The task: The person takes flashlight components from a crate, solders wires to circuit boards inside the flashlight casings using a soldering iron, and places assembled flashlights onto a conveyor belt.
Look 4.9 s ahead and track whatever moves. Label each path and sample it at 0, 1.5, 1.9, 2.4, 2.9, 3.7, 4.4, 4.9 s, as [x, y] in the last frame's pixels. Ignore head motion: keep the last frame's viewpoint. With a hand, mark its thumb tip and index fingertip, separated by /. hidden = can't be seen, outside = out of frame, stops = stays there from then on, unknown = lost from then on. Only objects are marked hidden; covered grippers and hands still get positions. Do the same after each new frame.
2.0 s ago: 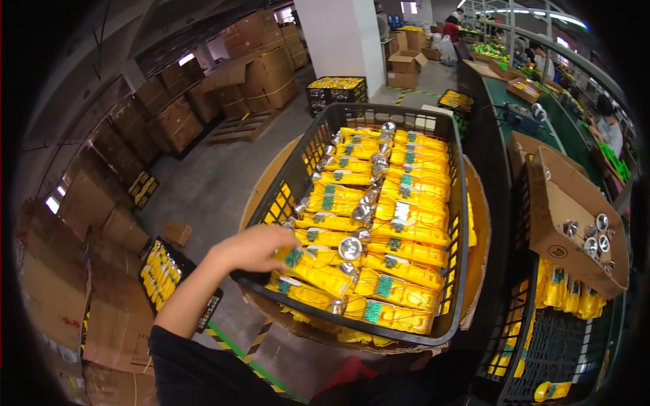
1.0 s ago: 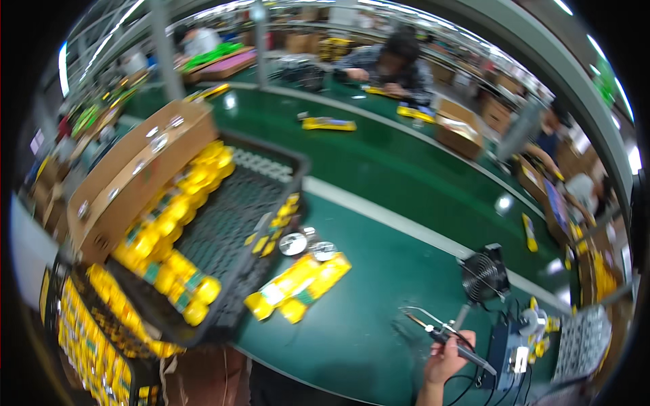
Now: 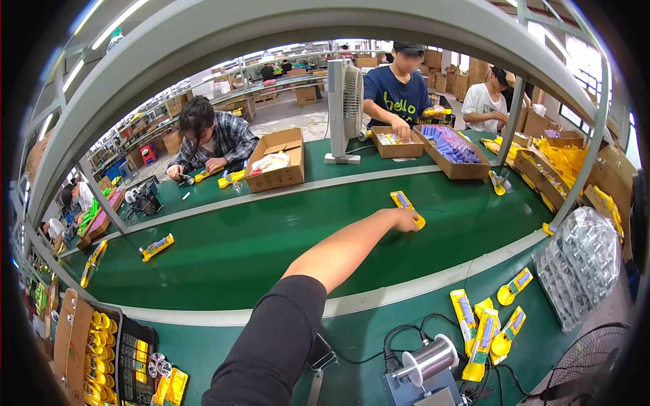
yellow flashlight casing with battery: [406, 209] outside stops
silver reflector cup with wires: hidden [178, 363] [188, 368] outside outside hidden hidden hidden
left hand: [417, 230]/[418, 218] [167, 373]/[166, 356] [180, 377]/[181, 368] outside outside outside stops

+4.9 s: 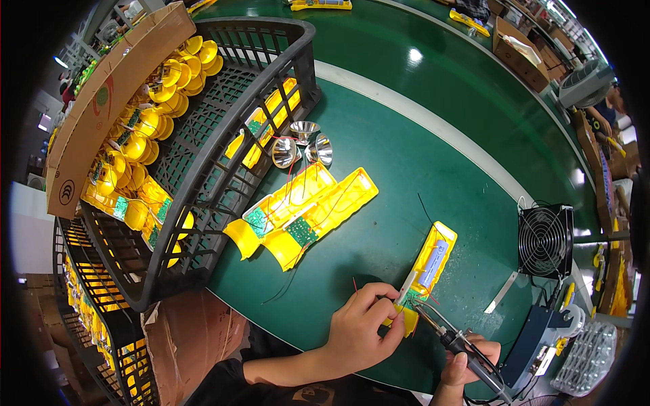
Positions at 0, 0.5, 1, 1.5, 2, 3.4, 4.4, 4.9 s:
soldering iron: [462, 348] [464, 349] [463, 348] [464, 349] [467, 351] [439, 383] [434, 367] [434, 367]
yellow flashlight casing with battery: [425, 275] [425, 275] [425, 275] [425, 275] [424, 275] [392, 295] stops
left hand: [398, 313]/[389, 317] [399, 314]/[391, 320] [399, 316]/[390, 319] [397, 314]/[389, 319] [397, 314]/[390, 317] [341, 320]/[344, 312] [355, 328]/[356, 329] [355, 329]/[357, 329]
right hand: [456, 356]/[470, 344] [457, 357]/[470, 345] [459, 355]/[473, 345] [458, 358]/[471, 346] [464, 361]/[478, 350] [433, 394]/[445, 384] [423, 379]/[447, 363] [421, 377]/[446, 361]

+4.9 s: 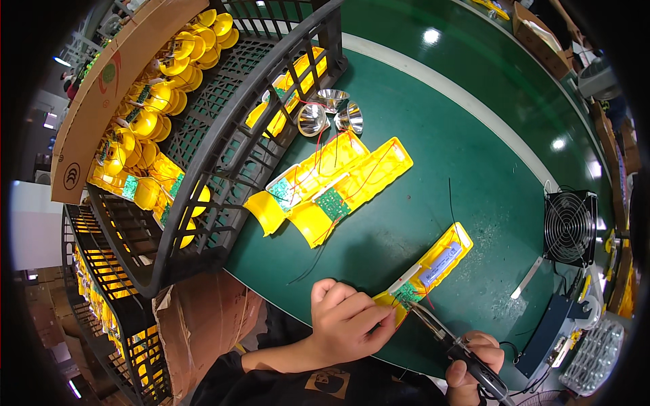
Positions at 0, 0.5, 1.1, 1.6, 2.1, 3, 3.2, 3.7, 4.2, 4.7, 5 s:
soldering iron: [462, 352] [464, 351] [462, 351] [462, 351] [462, 352] [469, 372] [478, 378] [543, 365] [552, 351] [544, 339] [542, 335]
yellow flashlight casing with battery: [426, 272] [426, 272] [426, 271] [425, 271] [426, 271] [428, 280] [439, 287] [443, 289] [426, 335] [398, 327] [408, 333]
right hand: [449, 364]/[473, 346] [449, 368]/[475, 348] [448, 368]/[474, 348] [448, 366]/[474, 346] [447, 368]/[474, 349] [465, 383]/[465, 371] [468, 388]/[476, 373] [547, 381]/[550, 366] [559, 359]/[561, 343] [552, 340]/[553, 328] [550, 336]/[551, 325]

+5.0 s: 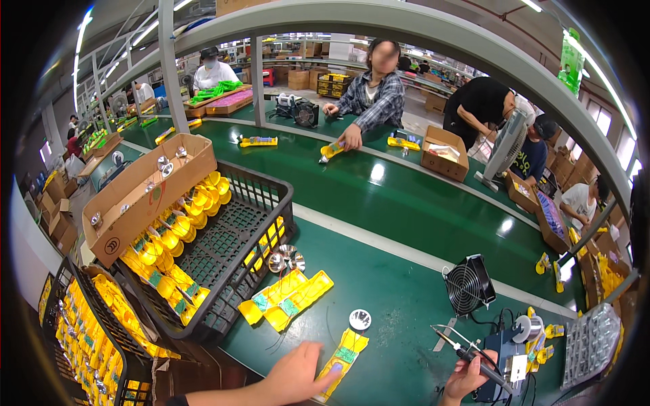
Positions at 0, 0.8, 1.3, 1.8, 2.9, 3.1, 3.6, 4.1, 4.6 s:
soldering iron: [473, 360] [449, 353] [454, 358] [459, 363] hidden hidden [444, 341] [455, 343] [458, 344]
yellow flashlight casing with battery: [340, 363] [398, 183] [402, 178] [384, 127] stops
yellow flashlight casing with battery and reflector: [542, 263] [542, 263] [542, 263] [542, 263] [540, 236] [552, 209] [521, 163] [483, 196] [446, 169]
left hand: [338, 372]/[326, 349] [395, 198]/[388, 188] [399, 190]/[392, 179] [441, 185]/[438, 174] [529, 230]/[529, 231] [537, 200]/[537, 200] [489, 157]/[492, 155] [439, 197]/[447, 194] [413, 189]/[417, 185]
right hand: [479, 357]/[481, 352] [469, 363]/[467, 361] [469, 362]/[470, 361] [449, 351]/[454, 351] [429, 342]/[431, 337] [424, 339]/[420, 335] [444, 337]/[444, 336] [454, 337]/[452, 337] [458, 339]/[454, 339]

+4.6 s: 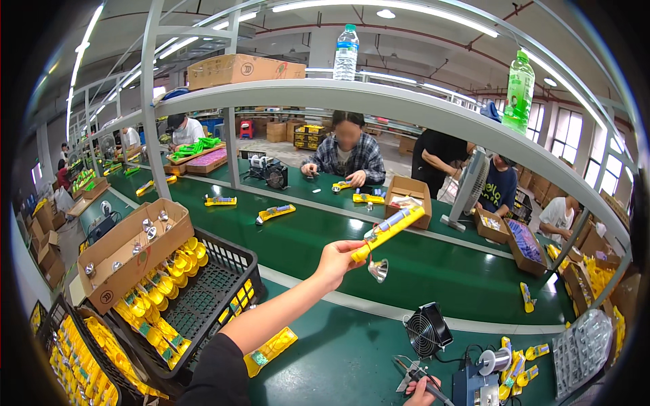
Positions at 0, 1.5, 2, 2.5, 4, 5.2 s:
yellow flashlight casing with battery and reflector: [388, 229] [373, 236] [341, 264] [350, 286] [326, 338] [326, 336]
left hand: [362, 249]/[366, 245] [346, 258]/[347, 250] [311, 260]/[318, 257] [308, 282]/[316, 281] [301, 362]/[301, 357] [298, 360]/[299, 356]
right hand: [423, 377]/[420, 378] [424, 377]/[423, 376] [425, 378]/[425, 377] [425, 379]/[424, 377] [440, 382]/[437, 378] [439, 383]/[435, 379]

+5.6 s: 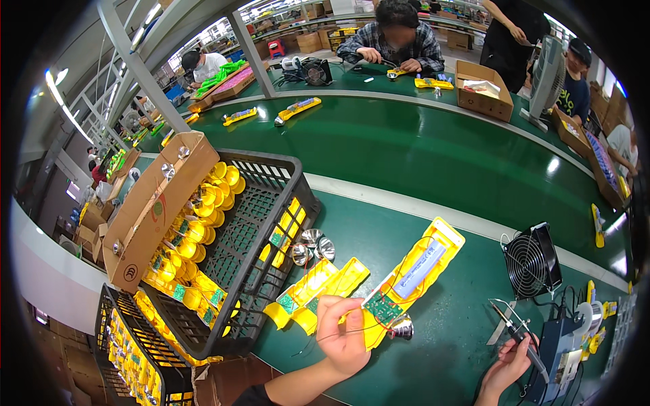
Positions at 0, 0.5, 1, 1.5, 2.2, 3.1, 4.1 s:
soldering iron: [523, 342] [522, 339] [520, 338] [520, 339] [522, 309] [523, 325] [525, 331]
yellow flashlight casing with battery and reflector: [409, 281] [410, 286] [408, 280] [404, 262] [397, 246] [448, 348] [404, 338]
left hand: [359, 309]/[360, 304] [358, 315]/[357, 310] [358, 308]/[358, 302] [362, 284]/[364, 278] [365, 258]/[370, 251] [377, 350]/[389, 343] [347, 335]/[359, 325]
right hand: [530, 338]/[526, 331] [529, 337]/[525, 330] [528, 336]/[524, 329] [524, 331]/[522, 326] [524, 302]/[521, 300] [526, 317]/[522, 316] [530, 326]/[526, 321]

